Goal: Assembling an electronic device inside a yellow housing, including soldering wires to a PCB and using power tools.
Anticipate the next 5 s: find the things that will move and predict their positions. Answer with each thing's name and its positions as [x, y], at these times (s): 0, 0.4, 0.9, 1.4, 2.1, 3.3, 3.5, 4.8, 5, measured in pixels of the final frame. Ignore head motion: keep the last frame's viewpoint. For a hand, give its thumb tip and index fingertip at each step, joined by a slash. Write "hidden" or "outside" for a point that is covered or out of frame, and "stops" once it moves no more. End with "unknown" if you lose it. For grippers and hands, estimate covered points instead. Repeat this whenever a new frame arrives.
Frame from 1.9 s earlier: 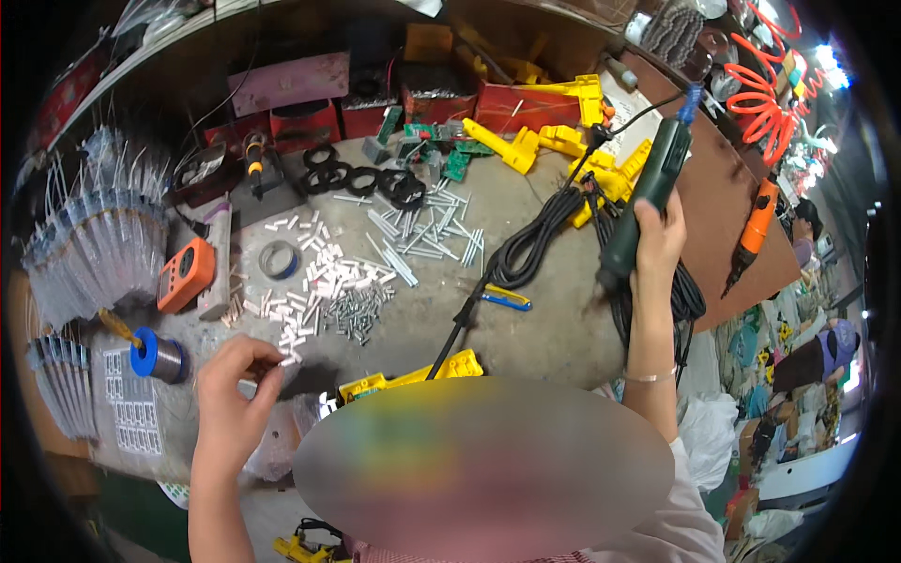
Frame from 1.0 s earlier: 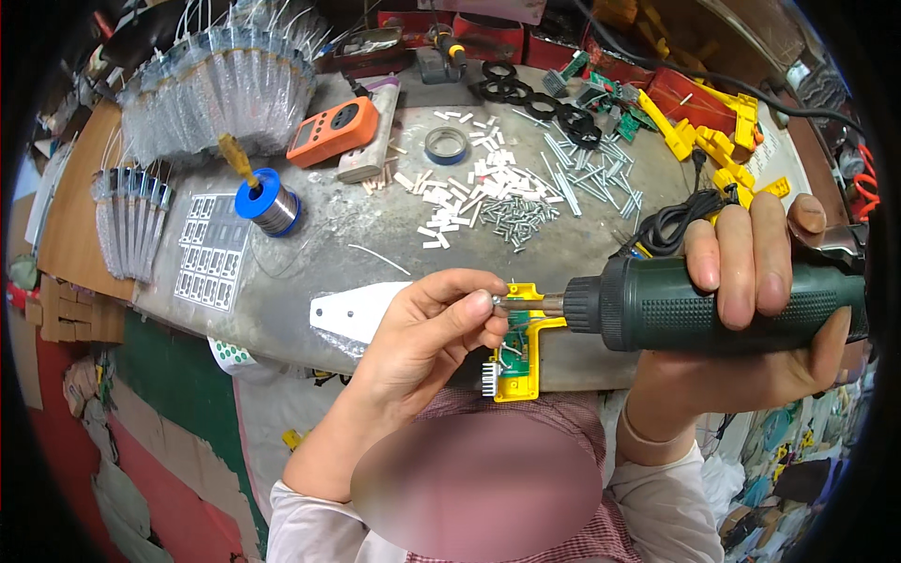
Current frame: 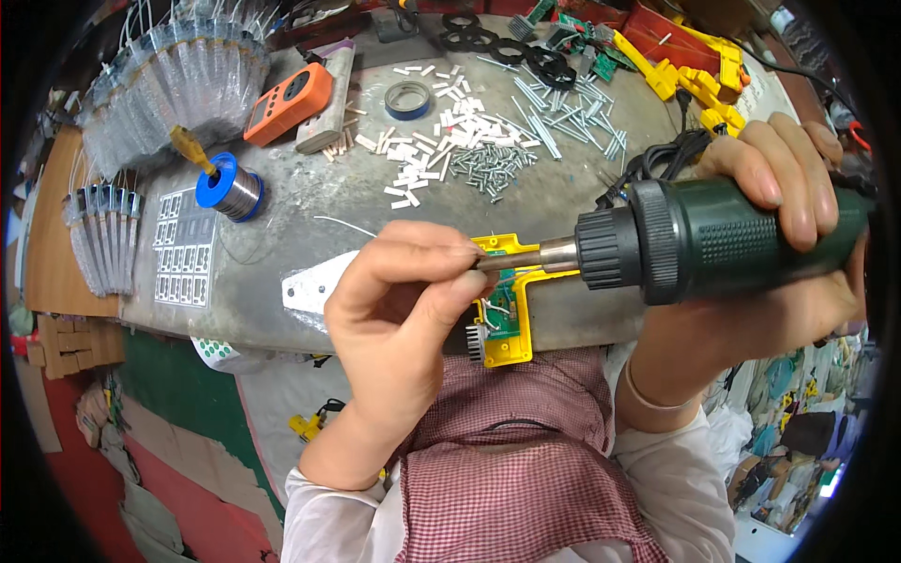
dark green electric screwdriver: [725, 239] [725, 251] [688, 292] [681, 286] [678, 288] [688, 293] [683, 298] [624, 285] [585, 289]
small silver screw: [474, 265] [504, 277] [515, 296] [508, 298] [510, 296] [518, 304] [521, 307] hidden hidden
left hand: [477, 285]/[458, 260] [478, 269]/[448, 161] [461, 277]/[519, 209] [461, 285]/[531, 220] [464, 290]/[534, 234] [478, 339]/[491, 239] [475, 334]/[491, 248] [490, 333]/[502, 237] [489, 328]/[493, 241]
right hand: [867, 243]/[835, 165] [851, 246]/[818, 193] [787, 313]/[724, 203] [784, 301]/[715, 191] [786, 311]/[721, 189] [798, 312]/[747, 206] [790, 322]/[749, 221] [731, 269]/[618, 162] [665, 276]/[558, 166]

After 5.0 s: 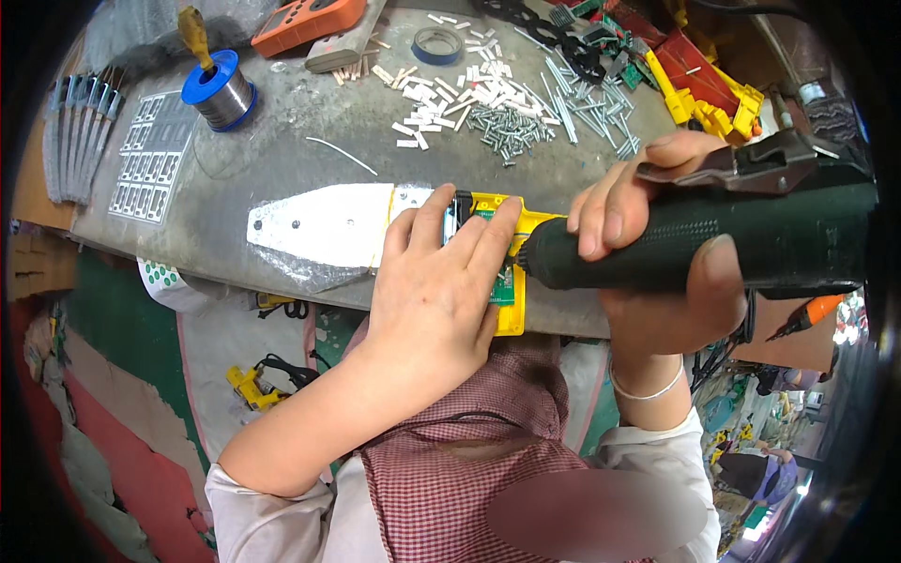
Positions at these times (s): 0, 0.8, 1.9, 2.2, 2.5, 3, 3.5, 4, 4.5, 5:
dark green electric screwdriver: [690, 242] [678, 232] [749, 237] [719, 250] [728, 258] [728, 258] [728, 258] [712, 258] [754, 293] [715, 291]
yellow housing device with metal heating plate: [504, 274] [506, 275] [500, 258] [497, 262] [508, 231] [505, 228] [500, 261] [515, 280] stops
left hand: [481, 296]/[511, 200] [480, 295]/[507, 200] [412, 313]/[438, 176] [377, 277]/[418, 185] [412, 225]/[388, 237] [425, 225]/[399, 234] [399, 284]/[405, 231] [474, 270]/[545, 213] [483, 262]/[542, 201] [484, 263]/[534, 200]
right hand: [741, 253]/[632, 130] [707, 284]/[597, 147] [758, 219]/[749, 211] [708, 263]/[725, 248] [592, 231]/[600, 202] [579, 229]/[582, 213] [588, 250]/[587, 229] [706, 242]/[746, 238] [838, 335]/[795, 191] [815, 360]/[730, 193]

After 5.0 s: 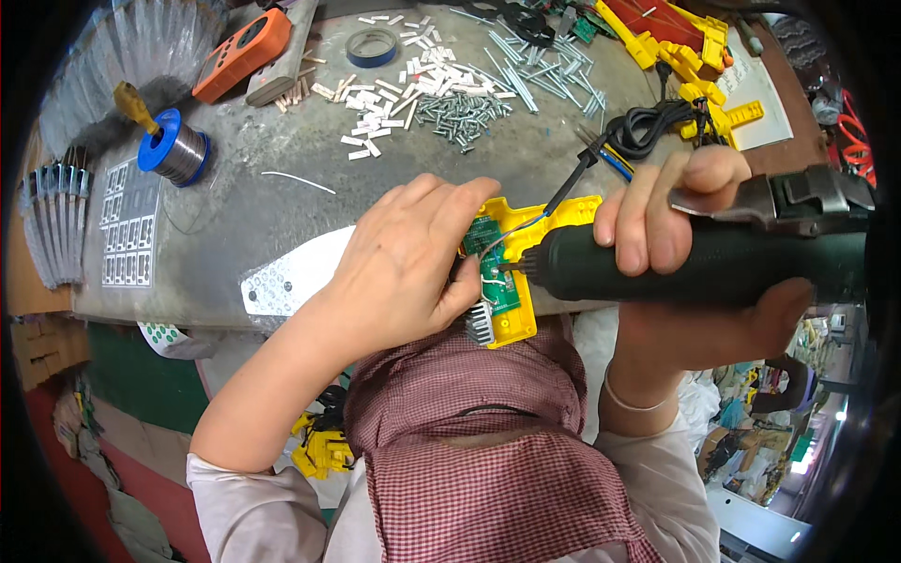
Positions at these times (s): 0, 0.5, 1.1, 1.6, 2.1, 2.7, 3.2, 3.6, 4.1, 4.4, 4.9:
dark green electric screwdriver: [697, 265] [649, 285] [630, 249] [760, 241] [781, 225] [736, 305] [800, 382] [725, 191] [698, 206] stops
yellow housing device with metal heating plate: [496, 274] [500, 274] [497, 275] [492, 266] [497, 280] [495, 288] [497, 288] [498, 258] [484, 265] [488, 266] [404, 230]
bundled black power cord with plug: [645, 128] [645, 128] [645, 128] [645, 128] [645, 128] [645, 128] [645, 128] [645, 128] [645, 128] [635, 142] [663, 89]
left hand: [459, 259]/[496, 185] [468, 258]/[502, 185] [465, 261]/[496, 192] [458, 262]/[491, 194] [464, 267]/[498, 213] [475, 265]/[502, 210] [470, 273]/[502, 217] [375, 268]/[370, 179] [363, 317]/[361, 227] [358, 318]/[360, 256] [290, 260]/[299, 251]
right hand: [831, 321]/[703, 138] [816, 320]/[678, 179] [807, 318]/[646, 172] [771, 320]/[638, 163] [793, 265]/[610, 121] [728, 328]/[591, 166] [761, 306]/[646, 178] [717, 195]/[731, 184] [704, 132]/[706, 133] [665, 85]/[674, 84] outside

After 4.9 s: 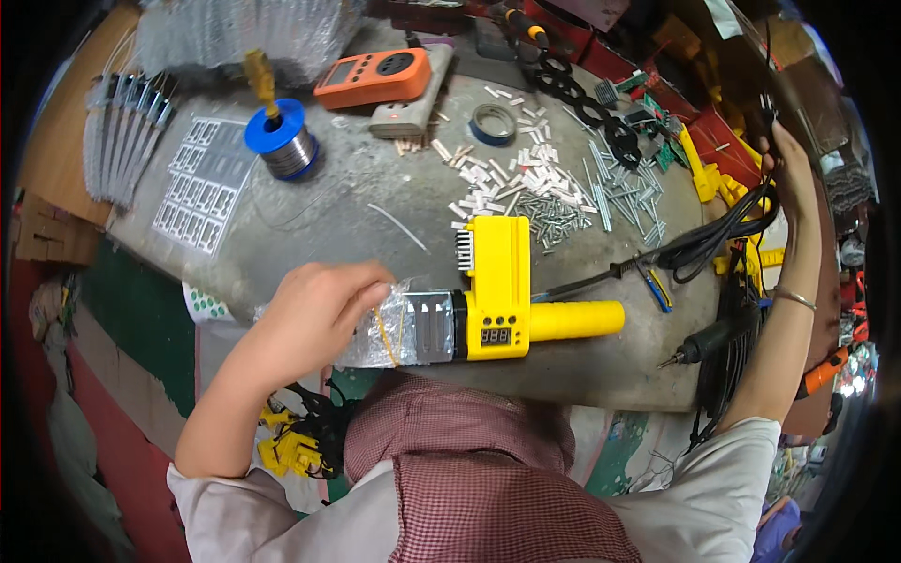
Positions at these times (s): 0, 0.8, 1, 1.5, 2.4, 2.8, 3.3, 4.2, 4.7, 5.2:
yellow housing device with metal heating plate: [496, 312] [415, 277] [423, 271] [411, 268] stops
bundled black power cord with plug: [715, 236] [539, 72] [538, 57] [515, 71] stops
sheet of gray panel labels: [204, 183] [204, 183] [204, 183] [204, 183] [195, 156] [181, 143] [177, 162] [194, 161] [183, 140] [240, 119]
gray display panel label: hidden hidden hidden hidden hidden hidden hidden [211, 164] [296, 150] [324, 208]
left hand: [374, 293]/[382, 287] [326, 263]/[328, 261] [335, 256]/[334, 253] [260, 227]/[255, 208] [184, 192]/[177, 160] [205, 196]/[201, 167] [203, 179]/[204, 164] [208, 195]/[207, 182] [199, 167]/[161, 104] [283, 222]/[269, 147]
right hand: [773, 120]/[762, 131] [433, 44]/[464, 23] [408, 54]/[429, 27] [414, 60]/[435, 51] [261, 108]/[273, 93] [204, 178]/[208, 141] [222, 160]/[219, 138] [220, 158]/[229, 155] [325, 145]/[338, 164] [361, 198]/[364, 225]

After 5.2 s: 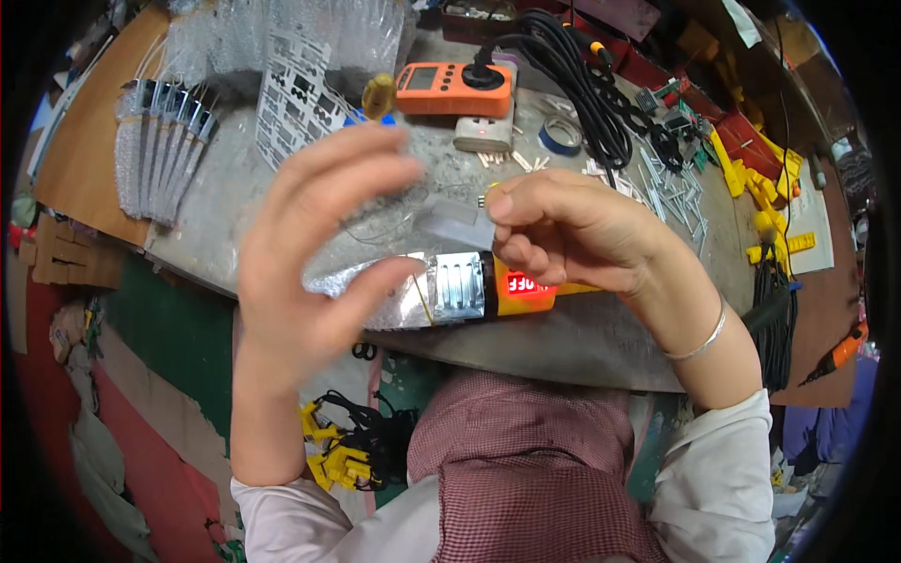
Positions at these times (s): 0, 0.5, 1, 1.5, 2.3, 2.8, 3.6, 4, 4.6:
yellow housing device with metal heating plate: [521, 286] [521, 286] [521, 286] [521, 269] [521, 265] [523, 266] [518, 270] stops
gray display panel label: [455, 222] [511, 248] [583, 240] [530, 281] stops
left hand: [407, 237]/[399, 160] [498, 258]/[474, 245] [453, 251]/[423, 191] [487, 331]/[481, 286] [490, 332]/[486, 291] [495, 336]/[512, 309] [475, 336]/[507, 303] [470, 330]/[501, 293] [484, 318]/[505, 274]
right hand: [498, 213]/[495, 238] [554, 248]/[561, 242] [608, 237]/[612, 257] [554, 274]/[560, 297] [550, 273]/[556, 294] [545, 284]/[557, 299] [538, 269]/[565, 259] [533, 271]/[562, 268] [537, 249]/[555, 261]

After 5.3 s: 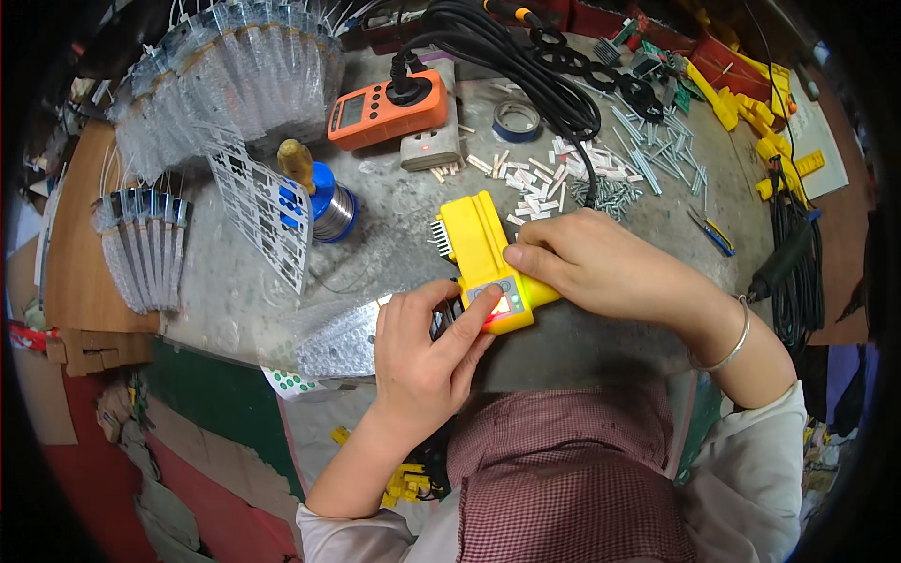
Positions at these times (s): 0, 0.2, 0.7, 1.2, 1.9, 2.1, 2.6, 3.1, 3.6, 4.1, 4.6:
yellow housing device with metal heating plate: [489, 281] [489, 282] [504, 277] [463, 303] [463, 303] [484, 288] [485, 290] [535, 392] [600, 354] [620, 361] [607, 357]
bundled black power cord with plug: [532, 77] [532, 77] [532, 77] [532, 77] [532, 77] [532, 77] [556, 58] [546, 36] [783, 229] [774, 231] [774, 231]
white sheet of green dot stickers: [291, 381] [291, 381] [291, 381] [306, 395] [291, 384] stops
left hand: [486, 337]/[497, 290] [476, 338]/[491, 287] [343, 411]/[321, 405] [325, 390]/[319, 373] [268, 416]/[254, 412] [420, 379]/[384, 328] [439, 369]/[397, 287] [432, 398]/[451, 371] [502, 355]/[525, 314] [560, 411]/[573, 378] [583, 413]/[586, 376]
right hand: [511, 257]/[532, 264] [507, 279]/[533, 269] [522, 257]/[549, 236] [321, 389]/[311, 375] [488, 215]/[495, 207] [543, 227]/[547, 222] [394, 71]/[395, 50] outside [756, 97]/[750, 75] [687, 257]/[680, 228] [596, 330]/[583, 315]

